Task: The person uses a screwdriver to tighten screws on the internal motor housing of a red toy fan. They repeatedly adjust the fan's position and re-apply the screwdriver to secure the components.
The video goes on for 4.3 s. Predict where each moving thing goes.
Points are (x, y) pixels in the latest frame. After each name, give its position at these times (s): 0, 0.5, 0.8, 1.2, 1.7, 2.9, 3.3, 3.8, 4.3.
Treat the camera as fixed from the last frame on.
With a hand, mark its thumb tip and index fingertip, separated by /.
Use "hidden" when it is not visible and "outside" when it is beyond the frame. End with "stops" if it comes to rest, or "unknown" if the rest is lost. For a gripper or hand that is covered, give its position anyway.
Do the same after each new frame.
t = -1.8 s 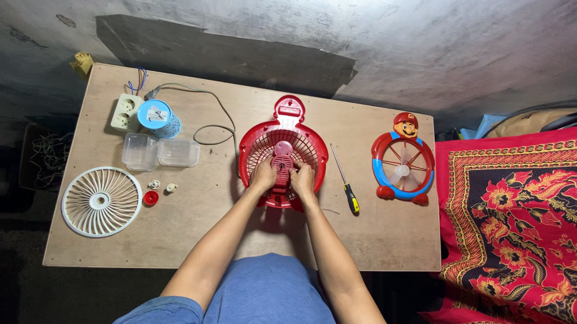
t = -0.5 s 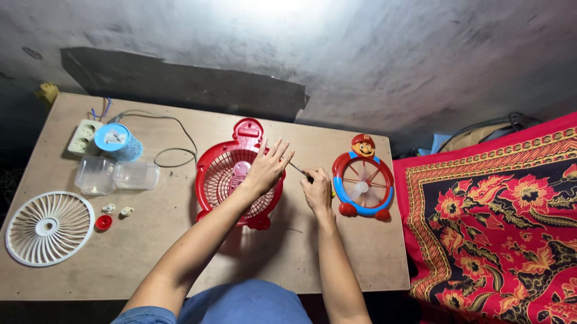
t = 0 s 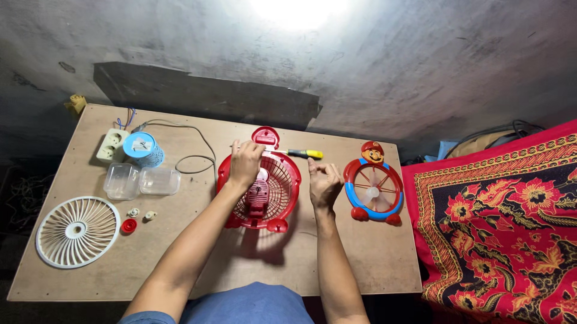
yellow and black screwdriver: (288, 152) (285, 142) (285, 149) (289, 148) (289, 149) (271, 156) (270, 156) (273, 155) (278, 153)
left hand: (260, 152)/(264, 148) (262, 157)/(260, 143) (270, 194)/(245, 171) (269, 199)/(248, 172) (268, 205)/(252, 176) (269, 202)/(256, 174) (268, 194)/(256, 170) (270, 199)/(262, 173) (263, 208)/(249, 176)
right hand: (309, 163)/(315, 168) (292, 140)/(297, 134) (290, 148)/(296, 141) (293, 147)/(298, 141) (291, 148)/(297, 141) (267, 159)/(271, 149) (267, 161)/(269, 150) (270, 160)/(271, 149) (275, 156)/(279, 146)

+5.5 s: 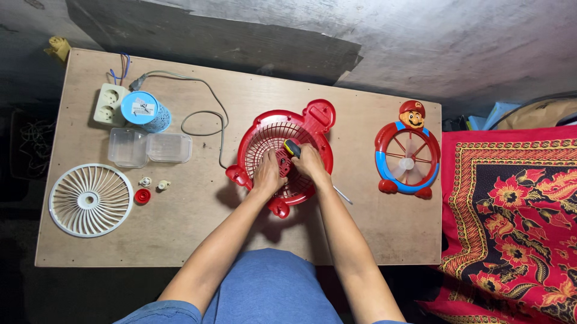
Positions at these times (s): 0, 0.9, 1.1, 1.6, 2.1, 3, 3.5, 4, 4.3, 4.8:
yellow and black screwdriver: (303, 157) (304, 156) (303, 156) (301, 158) (304, 160) (319, 132) (299, 130) (297, 132) (294, 131) (288, 122)
left hand: (286, 180)/(272, 147) (290, 179)/(270, 152) (288, 174)/(278, 159) (275, 164)/(271, 152) (279, 164)/(274, 154) (286, 160)/(273, 145) (297, 167)/(274, 142) stops
right hand: (294, 159)/(296, 150) (289, 161)/(294, 142) (289, 161)/(294, 139) (288, 161)/(296, 159) (291, 163)/(298, 156) (312, 133)/(318, 126) (288, 127)/(294, 120) (286, 130)/(291, 122) (286, 131)/(292, 120) (290, 125)/(289, 100)

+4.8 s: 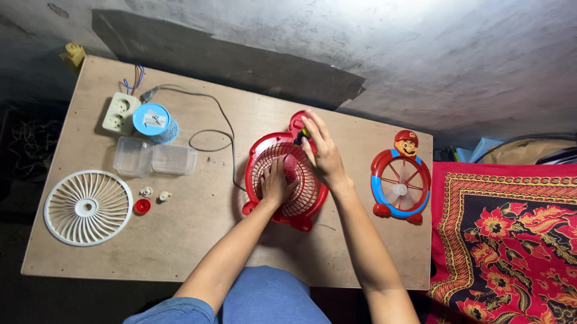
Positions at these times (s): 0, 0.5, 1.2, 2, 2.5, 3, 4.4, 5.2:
yellow and black screwdriver: (301, 138) (300, 141) (296, 147) (295, 146) (296, 149) (295, 149) stops
right hand: (302, 140)/(305, 117) (303, 141)/(306, 134) (299, 142)/(297, 131) (295, 145)/(305, 140) (298, 147)/(297, 135) (298, 146)/(295, 135) (297, 139)/(297, 135) (301, 138)/(304, 140)

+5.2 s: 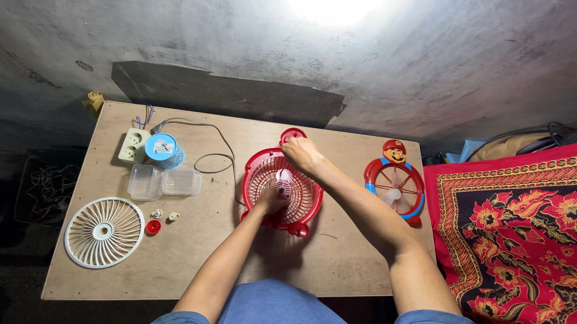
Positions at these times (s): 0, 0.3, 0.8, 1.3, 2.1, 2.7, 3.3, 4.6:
yellow and black screwdriver: (284, 164) (284, 164) (287, 165) (289, 164) (301, 168) (302, 172) (307, 163) (307, 164)
left hand: (291, 203)/(277, 175) (291, 203)/(276, 174) (290, 204)/(276, 175) (290, 203)/(274, 176) (291, 202)/(277, 174) (287, 204)/(283, 175) (286, 204)/(278, 173) (304, 178)/(300, 160)
right hand: (291, 153)/(294, 155) (284, 153)/(281, 147) (295, 153)/(297, 153) (298, 156)/(301, 159) (310, 165)/(314, 168) (307, 180)/(304, 171) (302, 167)/(304, 148) (299, 158)/(317, 155)

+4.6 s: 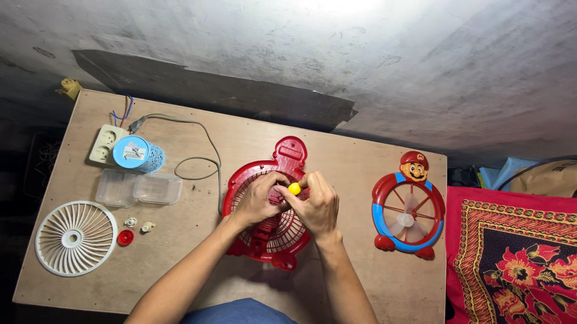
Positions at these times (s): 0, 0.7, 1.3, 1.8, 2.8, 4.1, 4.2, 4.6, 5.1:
left hand: (289, 204)/(286, 182) (298, 215)/(289, 180) (290, 202)/(288, 189) (289, 196)/(283, 185) (294, 196)/(294, 183) (296, 192)/(293, 180) (299, 194)/(298, 181) (305, 200)/(295, 176) (299, 193)/(303, 178)
right hand: (277, 188)/(301, 185) (282, 199)/(296, 191) (286, 212)/(278, 193) (279, 197)/(299, 193) (290, 207)/(285, 185) (285, 199)/(296, 183) (293, 206)/(293, 182) (291, 199)/(301, 190) (296, 206)/(291, 183)

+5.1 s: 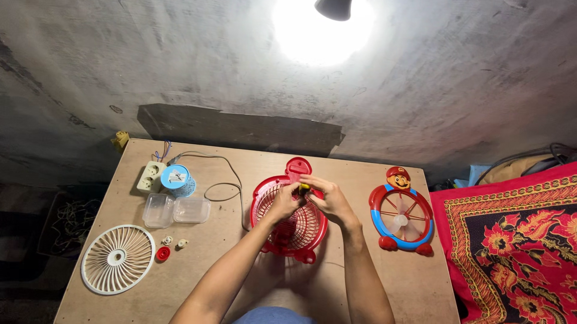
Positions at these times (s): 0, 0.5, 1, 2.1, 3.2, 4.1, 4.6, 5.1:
left hand: (305, 200)/(306, 189) (303, 199)/(299, 188) (305, 202)/(302, 177) (302, 197)/(301, 185) (301, 198)/(297, 183) (302, 195)/(302, 183) (301, 196)/(298, 185) (306, 198)/(300, 179)
right hand: (307, 194)/(302, 177) (300, 186)/(313, 183) (304, 188)/(310, 179) (305, 190)/(303, 172) (299, 186)/(310, 178) (303, 188)/(302, 170) (298, 185)/(307, 175) (300, 185)/(309, 179)

